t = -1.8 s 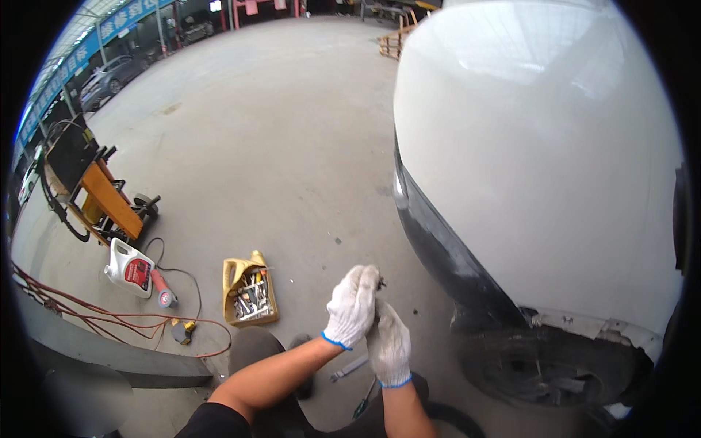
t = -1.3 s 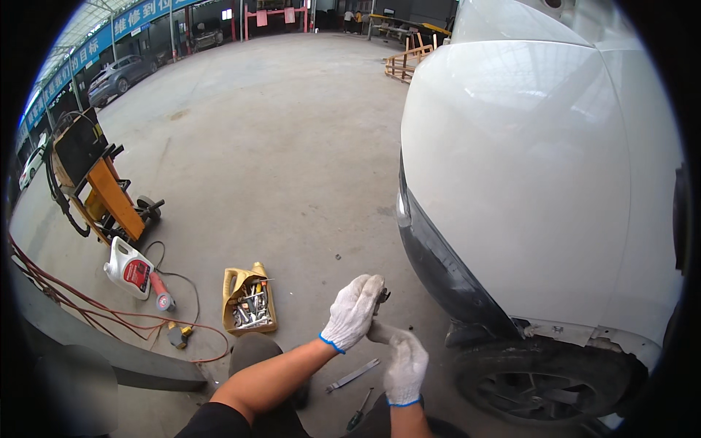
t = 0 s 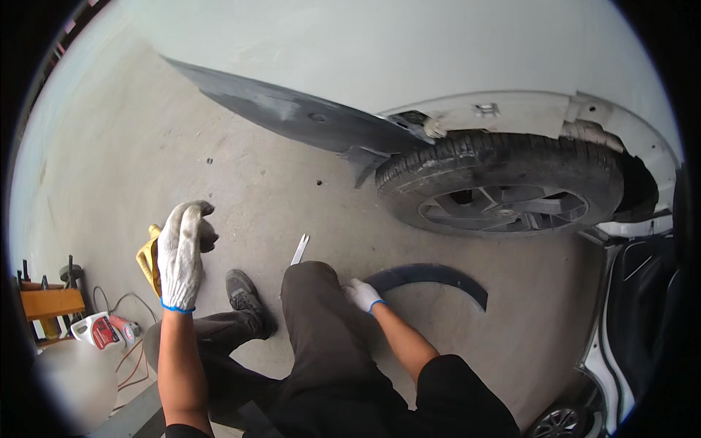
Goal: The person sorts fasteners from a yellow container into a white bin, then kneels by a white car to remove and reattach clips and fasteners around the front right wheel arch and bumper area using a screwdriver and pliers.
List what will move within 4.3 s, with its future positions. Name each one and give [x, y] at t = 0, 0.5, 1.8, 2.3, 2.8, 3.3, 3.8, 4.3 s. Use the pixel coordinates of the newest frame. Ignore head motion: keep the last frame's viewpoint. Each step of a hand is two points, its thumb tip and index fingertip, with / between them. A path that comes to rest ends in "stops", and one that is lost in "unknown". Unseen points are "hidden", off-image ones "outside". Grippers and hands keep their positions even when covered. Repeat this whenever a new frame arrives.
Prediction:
small black clip: hidden hidden [533, 179] [493, 142] [446, 144] [475, 132] [492, 131] [495, 143]
left hand: [191, 207]/[209, 211] [201, 231]/[214, 230] [408, 138]/[410, 130] [390, 134]/[393, 127] [410, 136]/[402, 119] [466, 107]/[438, 105] [468, 105]/[438, 106] [485, 112]/[447, 116]
right hand: [346, 286]/[352, 285] [362, 290]/[367, 289] [532, 188]/[522, 172] [488, 146]/[490, 136] [445, 152]/[457, 140] [468, 144]/[481, 124] [491, 146]/[495, 117] [494, 156]/[497, 127]

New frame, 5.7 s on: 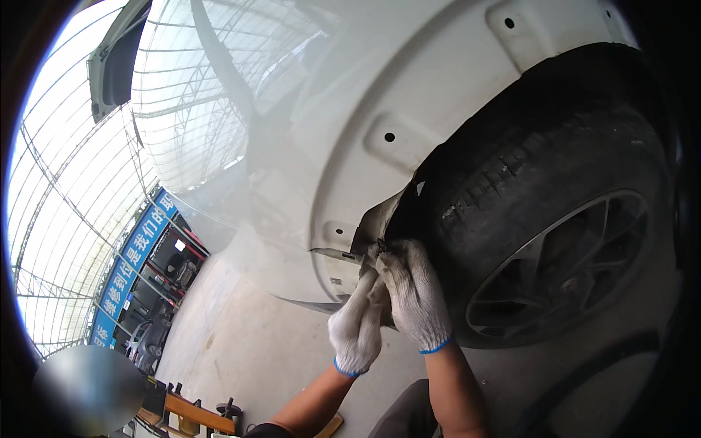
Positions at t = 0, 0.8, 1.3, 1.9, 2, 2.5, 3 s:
small black clip: [381, 245] [385, 265] [387, 276] [372, 263] [371, 263] stops
left hand: [370, 303]/[370, 278] [343, 266]/[345, 279] [349, 272]/[348, 278] [349, 297]/[347, 279] [350, 298]/[350, 279] [349, 298]/[352, 274] [355, 294]/[356, 271]
right hand: [379, 271]/[379, 254] [380, 269]/[375, 254] [386, 286]/[388, 265] [377, 267]/[384, 255] [378, 267]/[389, 257] [370, 267]/[375, 254] [377, 268]/[380, 261]

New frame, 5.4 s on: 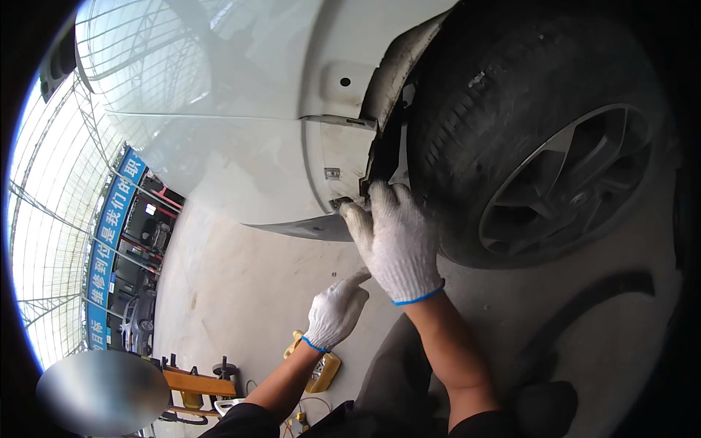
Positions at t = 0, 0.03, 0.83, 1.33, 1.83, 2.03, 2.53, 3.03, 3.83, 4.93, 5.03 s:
green-handled screwdriver: hidden hidden [424, 363] [451, 369] [462, 369] [479, 310] [475, 298] [456, 310] [470, 305] stops
yellow cut-open jug of tools: [318, 367] [318, 367] [318, 367] [318, 367] [318, 367] [318, 367] [318, 367] [318, 367] [359, 385] [343, 384] [343, 384]
left hand: [361, 295]/[363, 274] [360, 297]/[363, 276] [368, 296]/[372, 291] [392, 362]/[396, 359] [414, 369]/[417, 364] [408, 355]/[411, 348] [396, 342]/[398, 335] [348, 363]/[338, 359] [357, 381]/[354, 381] [365, 381]/[360, 378] [370, 379]/[367, 372]
right hand: [355, 201]/[380, 201] [350, 202]/[377, 203] [423, 316]/[430, 311] [450, 389]/[454, 380] [479, 372]/[475, 371] [485, 320]/[481, 320] [484, 312]/[488, 305] [458, 320]/[459, 310] [430, 362]/[433, 357] [428, 356]/[430, 353] [434, 351]/[437, 348]

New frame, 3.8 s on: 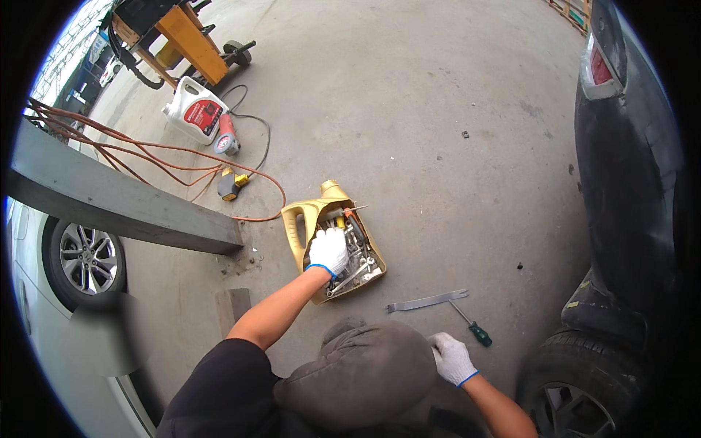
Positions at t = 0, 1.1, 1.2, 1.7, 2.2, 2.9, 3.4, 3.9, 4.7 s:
beige-handled screwdriver: hidden [440, 337] [448, 342] [441, 347] [439, 350] [478, 322] [505, 329] [509, 325] [471, 314]
left hand: [342, 242]/[339, 236] [352, 260]/[352, 248] [357, 262]/[364, 251] [351, 243]/[348, 238] [355, 236]/[349, 236] [428, 286]/[425, 291] [493, 317]/[470, 328] [490, 308]/[484, 320] [465, 247]/[473, 260]
right hand: [425, 350]/[429, 345] [434, 348]/[436, 343] [443, 352]/[444, 349] [438, 356]/[440, 354] [434, 359]/[437, 355] [467, 336]/[471, 330] [484, 342]/[495, 335] [490, 337]/[501, 330] [464, 331]/[470, 323]

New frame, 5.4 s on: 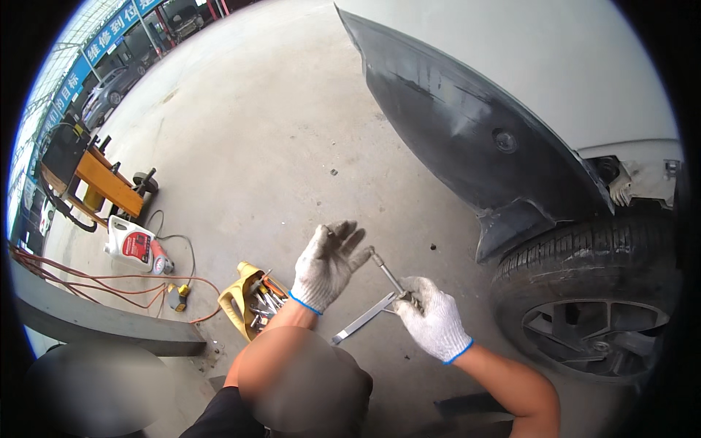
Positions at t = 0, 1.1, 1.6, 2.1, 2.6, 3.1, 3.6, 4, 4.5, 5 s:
beige-handled screwdriver: [404, 295] [475, 314] [575, 309] [629, 291] [644, 282] [648, 283] [640, 278] [638, 276] [643, 277] [648, 285]
small metal socket: [377, 260] [436, 262] [613, 259] [664, 240] [678, 228] hidden hidden hidden hidden hidden
small dark screw: [331, 232] [424, 242] [591, 218] [673, 197] [674, 182] [675, 184] [672, 173] [671, 169] [671, 163] hidden
left hand: [321, 226]/[340, 225] [386, 218]/[438, 224] [645, 234]/[638, 207] [676, 227]/[672, 197] unknown
right hand: [397, 303]/[404, 283] [463, 329]/[472, 292] [559, 348]/[588, 310] [611, 329]/[634, 300] [625, 319]/[646, 295] [627, 318]/[650, 296] [616, 317]/[640, 291] [611, 317]/[635, 289] [616, 317]/[642, 289] [636, 319]/[633, 298]

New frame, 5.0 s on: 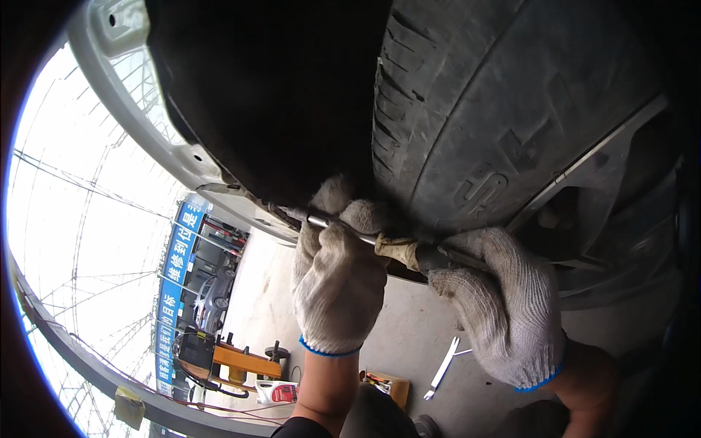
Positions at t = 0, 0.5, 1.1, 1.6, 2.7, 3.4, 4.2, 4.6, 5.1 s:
beige-handled screwdriver: [398, 250] [410, 239] [438, 256] [436, 278] [438, 266] [432, 269] [434, 274] [428, 271] [441, 277]
left hand: [327, 233]/[340, 187] [327, 212]/[350, 182] [352, 211]/[395, 212] [351, 216]/[390, 216] [334, 207]/[376, 217] [339, 214]/[373, 234] [341, 219]/[372, 235] [328, 213]/[363, 230] [333, 212]/[366, 234]
right hand: [445, 285]/[446, 257] [453, 274]/[467, 227] [489, 268]/[500, 264] [457, 282]/[468, 277] [467, 276]/[477, 280] [476, 272]/[469, 283] [441, 289]/[471, 255] [441, 289]/[467, 261] [451, 287]/[470, 259]

